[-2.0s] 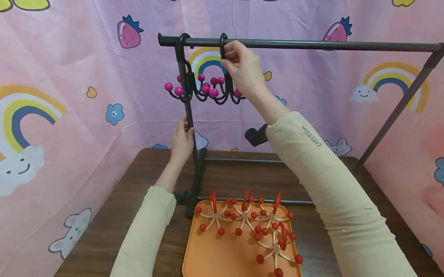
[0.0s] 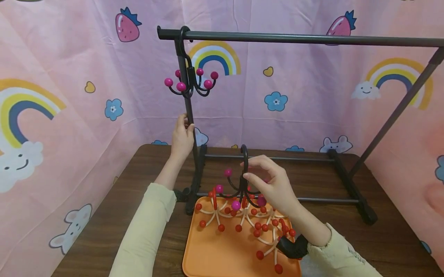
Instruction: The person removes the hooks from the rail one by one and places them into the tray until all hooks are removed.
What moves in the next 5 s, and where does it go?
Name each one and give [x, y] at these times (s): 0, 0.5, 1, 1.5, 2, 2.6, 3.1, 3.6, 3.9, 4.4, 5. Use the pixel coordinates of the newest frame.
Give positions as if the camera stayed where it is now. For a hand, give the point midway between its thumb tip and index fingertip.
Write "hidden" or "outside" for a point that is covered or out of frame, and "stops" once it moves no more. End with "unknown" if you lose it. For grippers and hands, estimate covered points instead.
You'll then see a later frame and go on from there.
black multi-prong hook with magenta ball tips: [243, 185] [239, 208] [240, 228] [246, 237] [247, 240] stops
right hand: [236, 171] [233, 198] [232, 221] [237, 234] [237, 238] [236, 239] [234, 220] [232, 182] [216, 149] [199, 97] [177, 59]

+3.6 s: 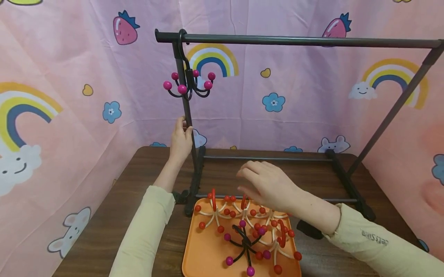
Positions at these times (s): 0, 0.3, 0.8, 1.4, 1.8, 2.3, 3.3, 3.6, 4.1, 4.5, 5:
black multi-prong hook with magenta ball tips: [189, 78] [189, 78] [189, 78] [189, 78] [191, 79] [201, 72] [209, 101] [211, 117] [213, 151] [214, 174] [211, 203]
right hand: [230, 183] [215, 150] [197, 99] [175, 62] [174, 56] [187, 48] [197, 81] [198, 99] [203, 134] [203, 158] [197, 191]

